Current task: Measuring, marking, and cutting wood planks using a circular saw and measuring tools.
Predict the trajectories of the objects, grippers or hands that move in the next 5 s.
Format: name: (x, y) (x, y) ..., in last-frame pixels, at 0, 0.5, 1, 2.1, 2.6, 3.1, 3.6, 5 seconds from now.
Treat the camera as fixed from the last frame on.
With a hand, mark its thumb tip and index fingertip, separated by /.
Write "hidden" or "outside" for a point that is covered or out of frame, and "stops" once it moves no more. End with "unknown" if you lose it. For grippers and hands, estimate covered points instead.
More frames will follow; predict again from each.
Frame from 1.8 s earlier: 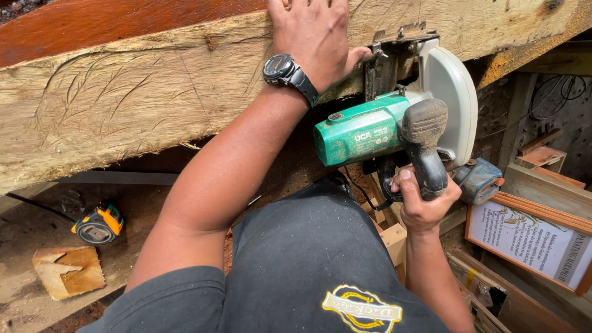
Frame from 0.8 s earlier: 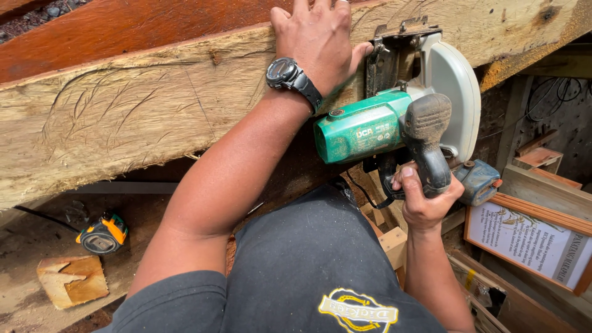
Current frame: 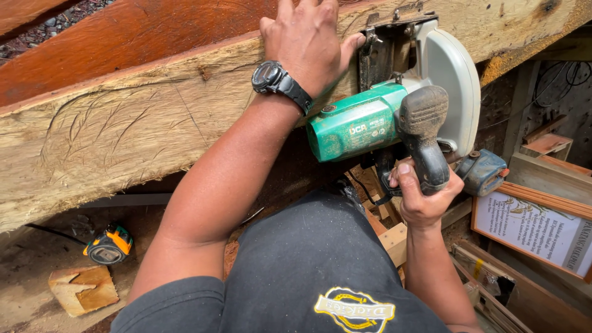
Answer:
green circular saw: (412, 109) (411, 102) (411, 94) (414, 65) (413, 48) (414, 31) (414, 18) outside
left hand: (365, 39)/(331, 18) (361, 34)/(331, 22) (362, 26)/(330, 20) outside/(330, 8) outside/(312, 4) outside/(269, 3) outside outside
right hand: (403, 164)/(400, 176) (404, 159)/(403, 169) (404, 153)/(404, 166) (408, 133)/(407, 142) (405, 120)/(405, 134) (409, 109)/(409, 119) (409, 98)/(413, 107) (411, 63)/(410, 72)

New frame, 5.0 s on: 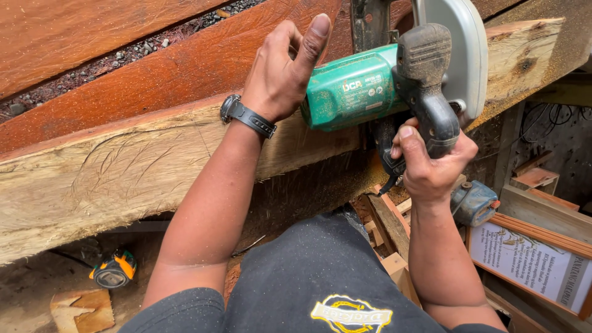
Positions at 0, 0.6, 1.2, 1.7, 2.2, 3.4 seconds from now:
green circular saw: (412, 69) (411, 58) (403, 42) (556, 91) outside (575, 28)
long plank with pale and reddish faces: (213, 146) (213, 146) (213, 146) (213, 146) (213, 146) (262, 116)
left hand: (321, 25)/(297, 59) (304, 41)/(291, 28) (289, 90)/(222, 7) (306, 92)/(253, 20) (425, 88)/(403, 61) (415, 149)/(405, 70)
right hand: (406, 125)/(405, 131) (408, 108)/(405, 109) (407, 60)/(412, 60) outside outside (551, 56)/(534, 57)

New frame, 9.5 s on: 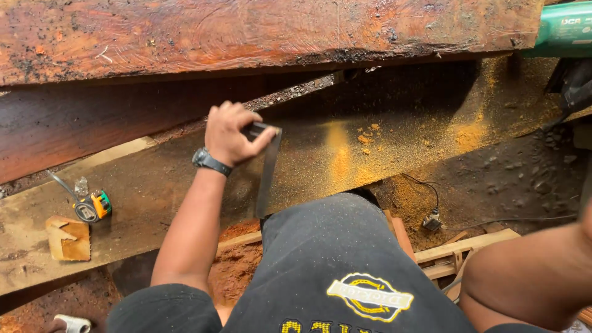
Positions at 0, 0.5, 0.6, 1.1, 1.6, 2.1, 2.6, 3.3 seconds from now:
green circular saw: (568, 39) (568, 39) (568, 39) (568, 39) outside outside (465, 157) (165, 9)
black metal try square: (272, 155) (212, 180) stops
orange pencil: hidden hidden hidden (393, 146) (262, 164) (201, 186) (198, 195) (198, 195)
left hand: (272, 131)/(258, 124) (286, 130)/(274, 115) (303, 125)/(292, 113) (381, 156)/(387, 133) (281, 169)/(265, 166) (217, 188)/(206, 193) (158, 95)/(137, 71) (233, 27)/outside

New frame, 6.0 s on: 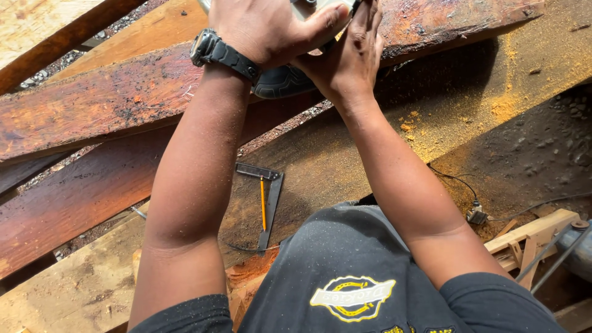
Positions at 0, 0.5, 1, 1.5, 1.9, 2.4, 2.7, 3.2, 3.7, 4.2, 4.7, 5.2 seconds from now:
green circular saw: (303, 28) (305, 34) (305, 27) (307, 24) (306, 25) (306, 31) (302, 23) (373, 85) (369, 104) (368, 96) (362, 89) (361, 85)
right hand: (282, 52)/outside (338, 45)/(358, 1) (315, 41)/outside (341, 39)/outside (313, 37)/outside (354, 12)/outside (294, 74)/(280, 48) (369, 127)/(379, 118) (358, 153)/(370, 146) (363, 141)/(368, 147) (355, 133)/(361, 139) (353, 129)/(359, 134)

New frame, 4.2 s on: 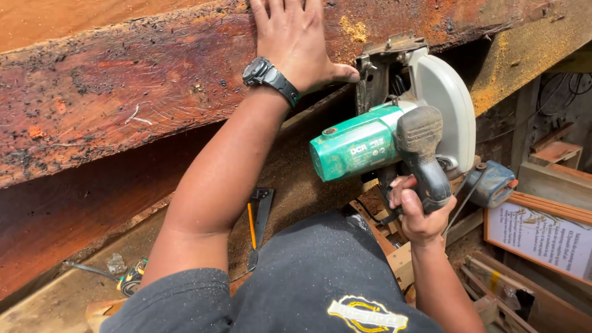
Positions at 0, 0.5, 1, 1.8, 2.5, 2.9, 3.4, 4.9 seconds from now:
green circular saw: (407, 130) (405, 125) (405, 121) (405, 106) (404, 88) (404, 80) (402, 82) (411, 105)
left hand: (359, 80)/(314, 3) (357, 77)/outside (356, 71)/outside (353, 56)/outside (349, 42)/outside (349, 34)/outside (346, 33)/outside (358, 44)/(336, 6)
right hand: (405, 190)/(405, 191) (403, 188)/(403, 188) (403, 184)/(402, 182) (405, 174)/(406, 173) (405, 162)/(404, 158) (408, 154)/(407, 151) (410, 151)/(410, 149) (417, 173)/(414, 164)

